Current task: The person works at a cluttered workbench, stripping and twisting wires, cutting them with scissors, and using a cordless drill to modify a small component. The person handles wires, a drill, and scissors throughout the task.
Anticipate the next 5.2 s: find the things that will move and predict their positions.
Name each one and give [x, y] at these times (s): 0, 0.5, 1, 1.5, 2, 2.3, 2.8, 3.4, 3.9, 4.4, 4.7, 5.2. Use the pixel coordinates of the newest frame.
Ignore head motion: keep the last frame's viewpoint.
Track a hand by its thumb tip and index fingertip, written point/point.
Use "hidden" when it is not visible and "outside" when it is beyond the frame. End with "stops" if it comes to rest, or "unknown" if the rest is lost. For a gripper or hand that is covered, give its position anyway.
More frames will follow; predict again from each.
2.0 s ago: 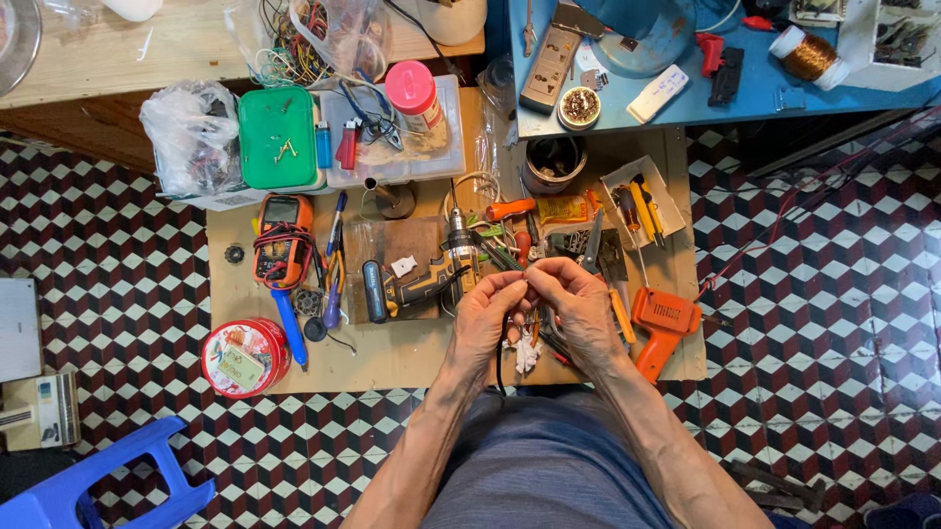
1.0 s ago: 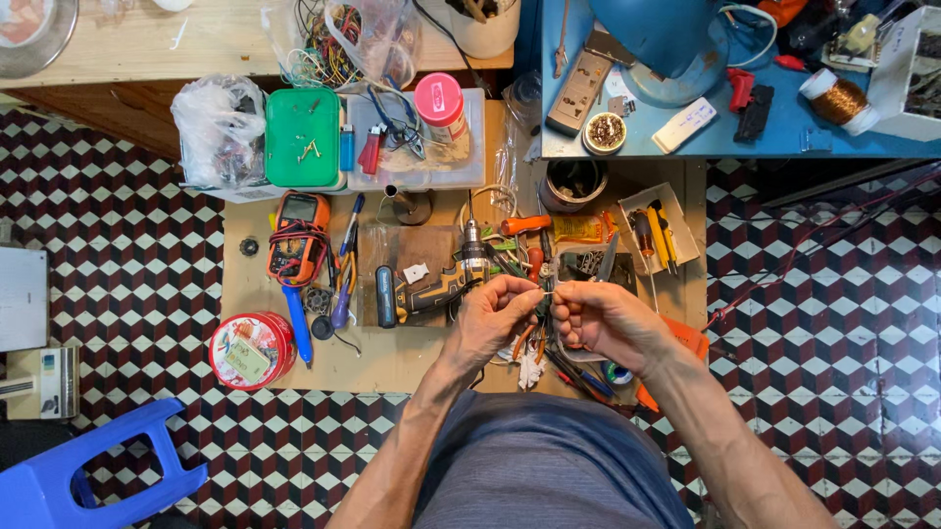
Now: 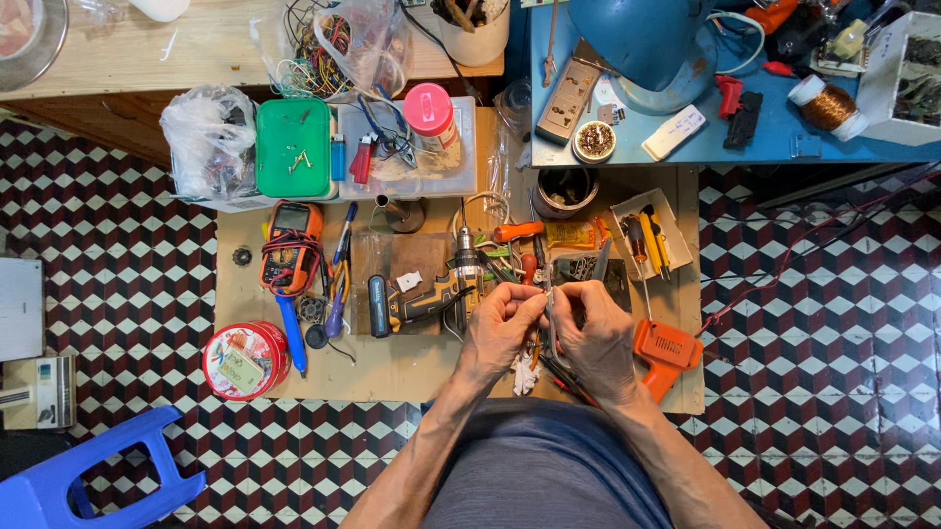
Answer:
black cable with stripped end: [545, 295] [547, 297] [550, 294] [543, 305] [554, 315] [552, 319] [559, 319] [559, 315] [559, 312] [557, 308] [559, 315] [559, 318]
left hand: [541, 299]/[542, 298] [537, 298]/[543, 297] [539, 300]/[545, 300] [538, 308]/[540, 310] [548, 323]/[547, 315] [546, 327]/[544, 324] [548, 326]/[549, 320] [550, 318]/[550, 315] [551, 319]/[549, 316] [543, 315]/[550, 309] [545, 318]/[557, 312] [545, 318]/[554, 318]
right hand: [555, 294]/[565, 293] [569, 290]/[552, 287] [568, 293]/[556, 290] [552, 308]/[546, 287] [564, 308]/[562, 322] [566, 330]/[559, 313] [572, 311]/[570, 332] [571, 320]/[571, 308] [569, 316]/[572, 307] [579, 296]/[564, 293] [576, 296]/[560, 298] [572, 301]/[559, 303]

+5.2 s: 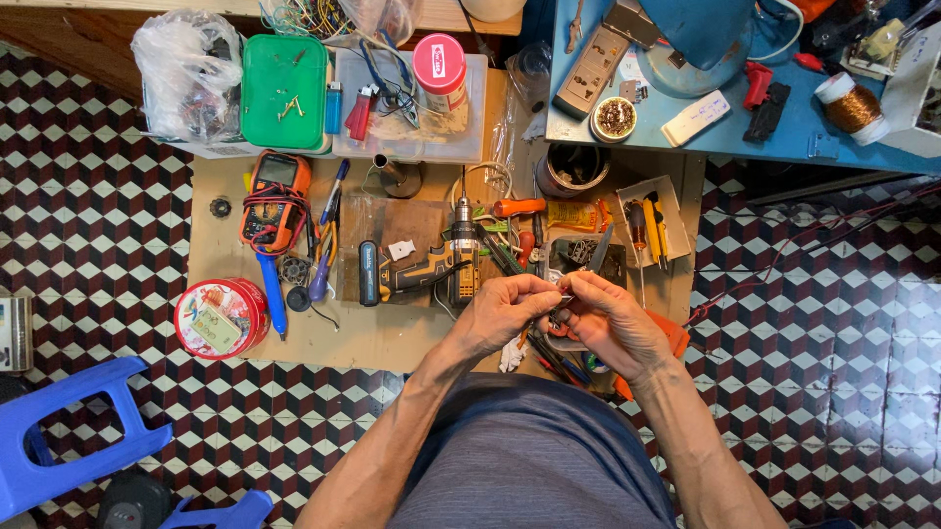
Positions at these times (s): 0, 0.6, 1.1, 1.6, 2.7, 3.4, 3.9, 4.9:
black cable with stripped end: [566, 298] [567, 300] [562, 297] [450, 345] [423, 313] [427, 327] [472, 315] [512, 371]
red-handled scissors: [594, 262] [594, 262] [594, 262] [594, 262] [594, 262] [594, 301] [617, 312] [570, 315]
left hand: [552, 298]/[560, 298] [556, 297]/[563, 299] [551, 299]/[559, 304] [446, 270]/[454, 263] [414, 254]/[427, 248] [407, 264]/[417, 255] [476, 243]/[482, 236] [546, 212]/[553, 207]
right hand: [582, 282]/[568, 282] [580, 279]/[567, 281] [576, 281]/[562, 282] [610, 271]/[604, 286] [520, 351]/[527, 361] [570, 326]/[591, 326] [572, 328]/[583, 336] [528, 327]/[546, 326]

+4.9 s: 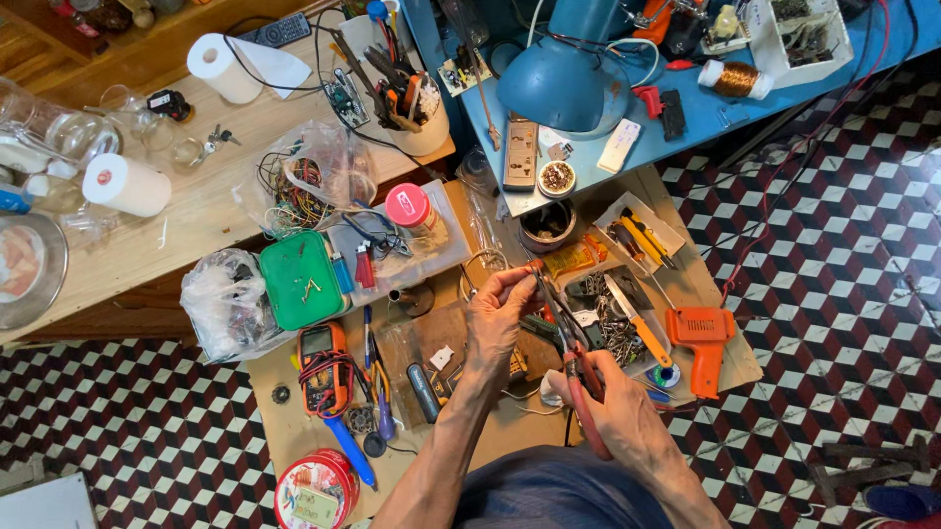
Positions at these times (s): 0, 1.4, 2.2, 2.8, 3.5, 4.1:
black cable with stripped end: [568, 423] [569, 422] [569, 410] [537, 363] [535, 407] [532, 408]
left hand: [527, 280]/[532, 273] [533, 285]/[538, 280] [534, 287]/[538, 281] [537, 299]/[546, 295] [545, 307]/[550, 304] [551, 312]/[555, 313]
right hand: [559, 378]/[576, 370] [556, 357]/[566, 378] [567, 363]/[575, 381] [596, 305]/[590, 297] [571, 303]/[565, 316] [563, 317]/[562, 300]

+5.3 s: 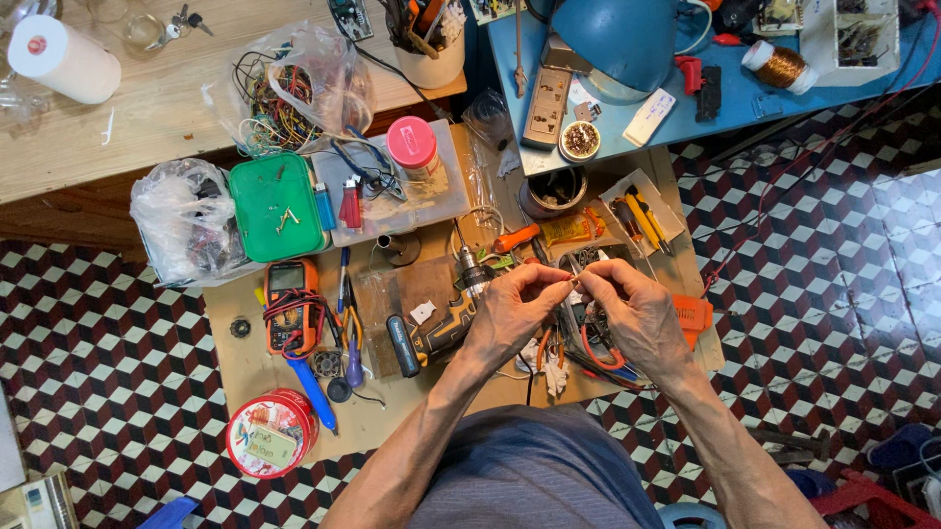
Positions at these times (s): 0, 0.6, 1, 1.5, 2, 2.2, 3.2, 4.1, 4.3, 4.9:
black cable with stripped end: [531, 375] [532, 375] [540, 365] [532, 361] [535, 365] [537, 365] [533, 367] [545, 363] stops
left hand: [566, 287]/[568, 280] [568, 288]/[571, 277] [564, 290]/[573, 280] [557, 280]/[563, 274] [563, 289]/[571, 284] [563, 289]/[571, 285] [570, 296]/[580, 292] [574, 297]/[585, 300] stops
right hand: [588, 280]/[579, 281] [584, 277]/[590, 274] [593, 276]/[576, 270] [604, 275]/[583, 268] [602, 278]/[584, 276] [602, 278]/[584, 275] [603, 288]/[589, 281] stops

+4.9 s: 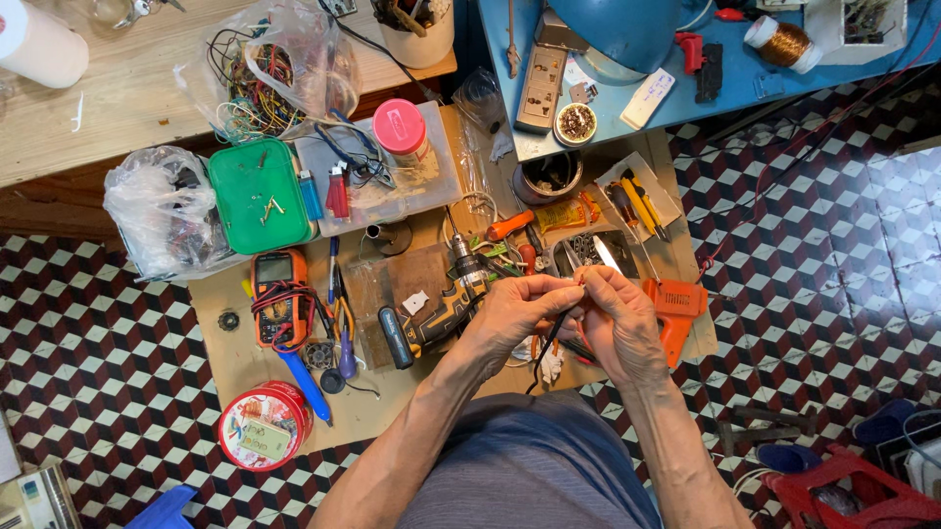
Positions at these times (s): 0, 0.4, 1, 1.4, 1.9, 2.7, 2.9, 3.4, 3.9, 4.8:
black cable with stripped end: [540, 354] [520, 336] [477, 360] [417, 367] [367, 361] [327, 364] [333, 371] [353, 364] [508, 349] [546, 364]
small metal connector pin: [268, 210] [268, 210] [268, 210] [268, 210] hidden hidden hidden [370, 217] [510, 287] [568, 208]
left hand: [570, 291]/[581, 291] [533, 264]/[542, 261] [431, 293]/[428, 286] [357, 322]/[350, 309] [311, 310]/[318, 306] [280, 304]/[297, 301] [290, 297]/[302, 292] [327, 247]/[342, 230] [495, 187]/[494, 166] [544, 231]/[546, 222]
right hand: [600, 280]/[584, 278] [661, 249]/[643, 230] [487, 332]/[470, 303] [400, 301]/[395, 293] [273, 227]/[265, 217] [289, 213]/[286, 211] [268, 215]/[267, 206] [380, 213]/[376, 211] [514, 292]/[498, 290] [591, 195]/[581, 170]

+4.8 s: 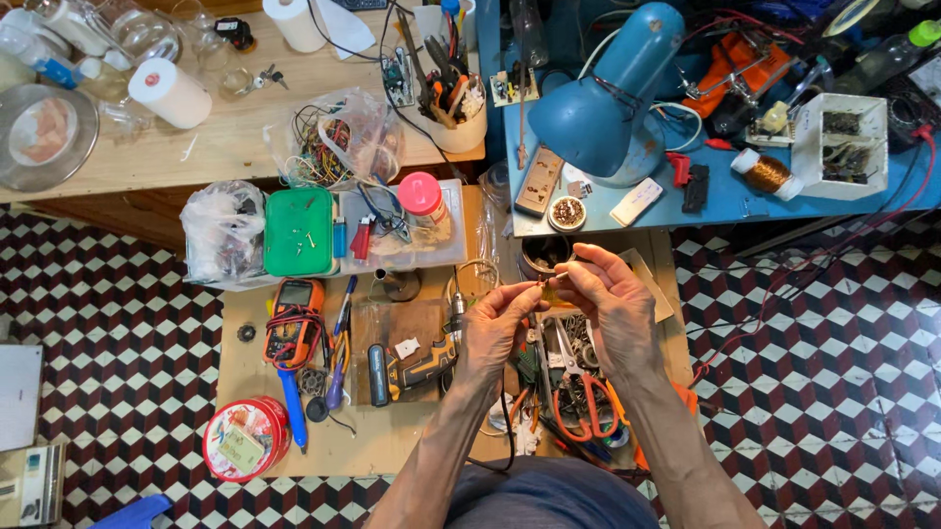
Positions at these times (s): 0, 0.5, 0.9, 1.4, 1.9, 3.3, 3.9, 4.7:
black cable with stripped end: [507, 419] [505, 424] [503, 425] [496, 423] [492, 423] [498, 419] [498, 412] [513, 384]
small metal connector pin: [556, 278] [550, 286] [551, 285] [551, 286] [551, 289] [546, 284] [528, 281] [521, 291]
left hand: [532, 293]/[539, 288] [534, 297]/[538, 293] [532, 297]/[535, 292] [530, 298]/[533, 293] [531, 302]/[535, 297] [531, 294]/[536, 289] [509, 286]/[516, 305] [504, 287]/[508, 286]
right hand: [579, 271]/[577, 249] [567, 278]/[564, 257] [566, 280]/[561, 261] [565, 279]/[562, 263] [562, 281]/[558, 266] [555, 279]/[548, 271] [538, 275]/[531, 269] [551, 294]/[542, 287]

